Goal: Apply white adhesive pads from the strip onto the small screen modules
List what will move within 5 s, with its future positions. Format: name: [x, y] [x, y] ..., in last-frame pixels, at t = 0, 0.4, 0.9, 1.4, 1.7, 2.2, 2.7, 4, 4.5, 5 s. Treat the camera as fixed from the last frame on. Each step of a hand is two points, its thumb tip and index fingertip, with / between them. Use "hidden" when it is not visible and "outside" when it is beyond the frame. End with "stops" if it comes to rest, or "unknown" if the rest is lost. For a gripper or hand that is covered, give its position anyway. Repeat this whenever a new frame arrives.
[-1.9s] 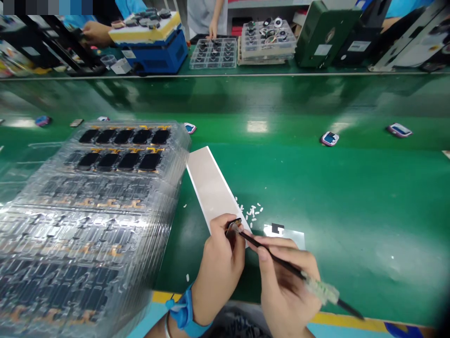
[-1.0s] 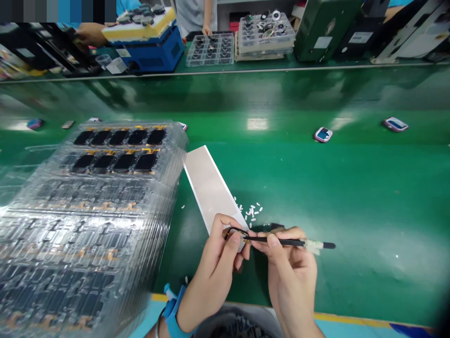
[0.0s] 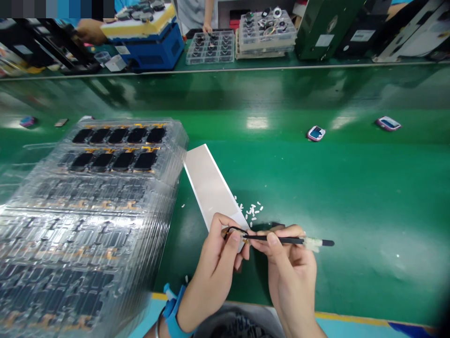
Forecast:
black tweezers with taped handle: [288, 240] [289, 243] [288, 243] [312, 245] [309, 247] [328, 249] [353, 245] [338, 240] [346, 241] [368, 251]
small black screen module: [236, 236] [235, 237] [233, 238] [222, 233] [227, 234] [229, 233] [233, 235] hidden hidden [264, 247]
left hand: [237, 228]/[239, 239] [237, 228]/[237, 238] [236, 232]/[236, 239] [227, 223]/[222, 230] [233, 226]/[226, 232] [225, 222]/[231, 230] [227, 226]/[232, 233] [272, 248]/[277, 233] [271, 249]/[277, 236] [274, 248]/[272, 260]
right hand: [267, 234]/[274, 237] [266, 238]/[274, 239] [266, 238]/[271, 239] [296, 235]/[300, 239] [290, 237]/[293, 239] [303, 236]/[308, 238] [314, 234]/[324, 234] [301, 232]/[302, 231] [307, 231]/[313, 232] [323, 237]/[335, 240]

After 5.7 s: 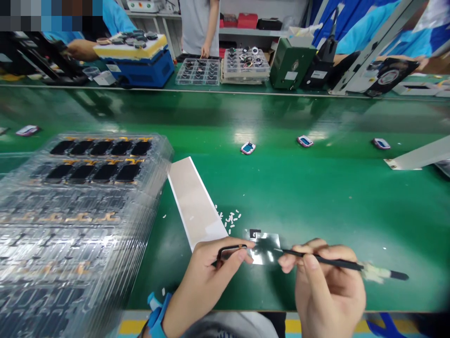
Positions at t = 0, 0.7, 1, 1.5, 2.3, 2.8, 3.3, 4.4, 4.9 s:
black tweezers with taped handle: [339, 264] [279, 277] [280, 270] [283, 266] [280, 266] [279, 264] [281, 269] [252, 131] [249, 156]
small black screen module: [232, 252] [204, 238] [201, 230] [200, 229] [200, 228] [199, 228] [204, 230] [238, 137] [220, 133]
left hand: [242, 248]/[252, 245] [227, 240]/[239, 213] [230, 241]/[237, 209] [228, 242]/[236, 211] [224, 241]/[234, 211] [228, 241]/[235, 211] [227, 240]/[235, 209] [114, 335]/[121, 230] [59, 161]/[50, 148]
right hand: [306, 251]/[319, 255] [250, 257]/[262, 266] [249, 249]/[260, 256] [250, 247]/[259, 251] [248, 247]/[255, 254] [248, 244]/[253, 251] [247, 249]/[250, 255] [245, 137]/[250, 140] unknown

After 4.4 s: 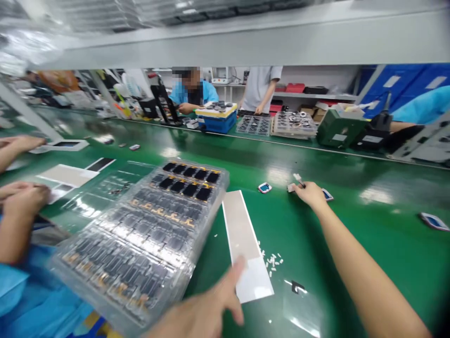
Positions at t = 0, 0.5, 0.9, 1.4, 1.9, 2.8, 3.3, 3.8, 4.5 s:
black tweezers with taped handle: [299, 181] [297, 205] [294, 238] [287, 330] [277, 315] [280, 307] [281, 308] [305, 280] [307, 274]
small black screen module: [167, 183] [170, 181] [174, 178] [258, 275] [260, 275] [255, 272] [257, 278] [252, 274] [260, 282]
left hand: [228, 302]/[232, 237] [174, 178]/[172, 169] [179, 183]/[175, 187] [263, 273]/[269, 281] [264, 274]/[267, 284] [259, 267]/[263, 271] [262, 276]/[267, 278] [255, 261]/[259, 266] [266, 275]/[265, 280]

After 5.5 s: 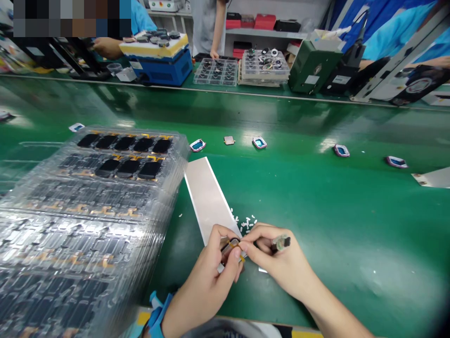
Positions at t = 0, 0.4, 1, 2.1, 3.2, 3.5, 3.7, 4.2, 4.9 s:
black tweezers with taped handle: [277, 245] [307, 225] [307, 257] [271, 234] [264, 258] [327, 254] [295, 244] stops
small black screen module: [233, 251] [218, 241] [218, 236] [169, 296] [204, 230] [227, 241] [233, 249] stops
whitish square adhesive pad: hidden hidden [216, 274] [225, 290] [221, 258] [248, 252] [240, 257] [241, 253] [241, 252]
left hand: [237, 245]/[236, 250] [216, 228]/[219, 237] [216, 234]/[219, 232] [163, 289]/[173, 281] [207, 223]/[207, 227] [233, 230]/[231, 232] [241, 241]/[241, 246] [237, 242]/[239, 246] [236, 240]/[239, 247]
right hand: [234, 249]/[241, 255] [279, 217]/[265, 238] [274, 262]/[283, 262] [264, 239]/[267, 236] [256, 259]/[257, 257] [291, 249]/[298, 253] [273, 245]/[279, 248] [269, 244]/[275, 246] [268, 241]/[274, 246]

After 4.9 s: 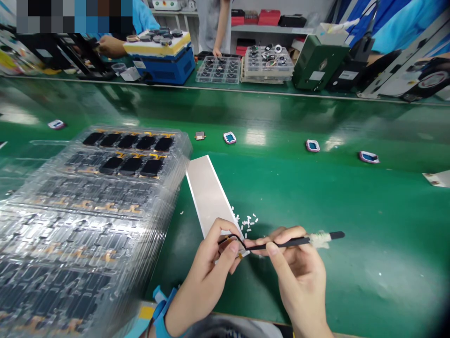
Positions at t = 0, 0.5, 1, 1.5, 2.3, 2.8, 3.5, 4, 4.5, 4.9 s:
black tweezers with taped handle: [295, 242] [294, 241] [295, 246] [300, 249] [275, 269] [288, 272] [299, 268] [301, 269] [296, 269] [306, 263]
small black screen module: [231, 245] [231, 245] [230, 242] [228, 243] [237, 252] [246, 249] [251, 244] [252, 235] [249, 237] [254, 239]
whitish square adhesive pad: [240, 250] [241, 249] [238, 247] [233, 243] [241, 252] [248, 249] [258, 245] [256, 241] [252, 244] [261, 243]
left hand: [236, 238]/[239, 245] [237, 236]/[240, 245] [241, 234]/[237, 241] [244, 236]/[233, 239] [232, 238]/[238, 249] [239, 241]/[247, 244] [221, 238]/[229, 248] [241, 244]/[248, 249] [233, 244]/[242, 253] [215, 228]/[211, 251]
right hand: [268, 239]/[274, 244] [269, 240]/[274, 243] [265, 244]/[270, 247] [272, 250]/[279, 253] [246, 251]/[248, 260] [253, 248]/[256, 257] [259, 243]/[263, 252] [257, 242]/[264, 250] [253, 248]/[264, 256] [263, 242]/[269, 253]

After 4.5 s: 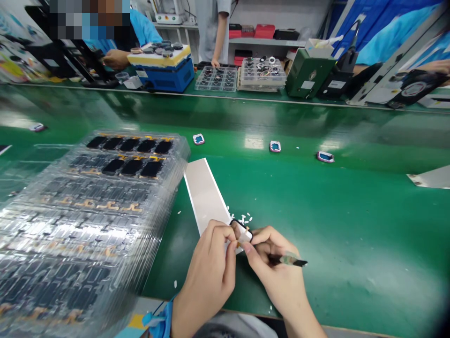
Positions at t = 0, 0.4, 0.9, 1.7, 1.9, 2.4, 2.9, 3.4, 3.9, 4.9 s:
black tweezers with taped handle: [283, 260] [292, 254] [289, 250] [341, 255] [345, 271] [313, 246] [312, 244] [329, 270] [321, 282] [309, 272]
small black screen module: [241, 233] [246, 234] [242, 234] [239, 240] [260, 274] [268, 270] [268, 268] [255, 251] [246, 246] [243, 240]
left hand: [227, 239]/[235, 247] [210, 225]/[206, 247] [239, 239]/[243, 219] [242, 244]/[235, 244] [256, 272]/[259, 273] [262, 272]/[274, 265] [263, 268]/[273, 265] [253, 253]/[254, 257] [251, 248]/[261, 225] [246, 246]/[252, 215]
right hand: [245, 242]/[255, 250] [254, 236]/[260, 247] [248, 238]/[256, 250] [308, 239]/[290, 252] [331, 256]/[300, 254] [286, 237]/[287, 241] [285, 235]/[288, 240] [300, 258]/[307, 261] [284, 259]/[292, 266] [276, 251]/[284, 255]

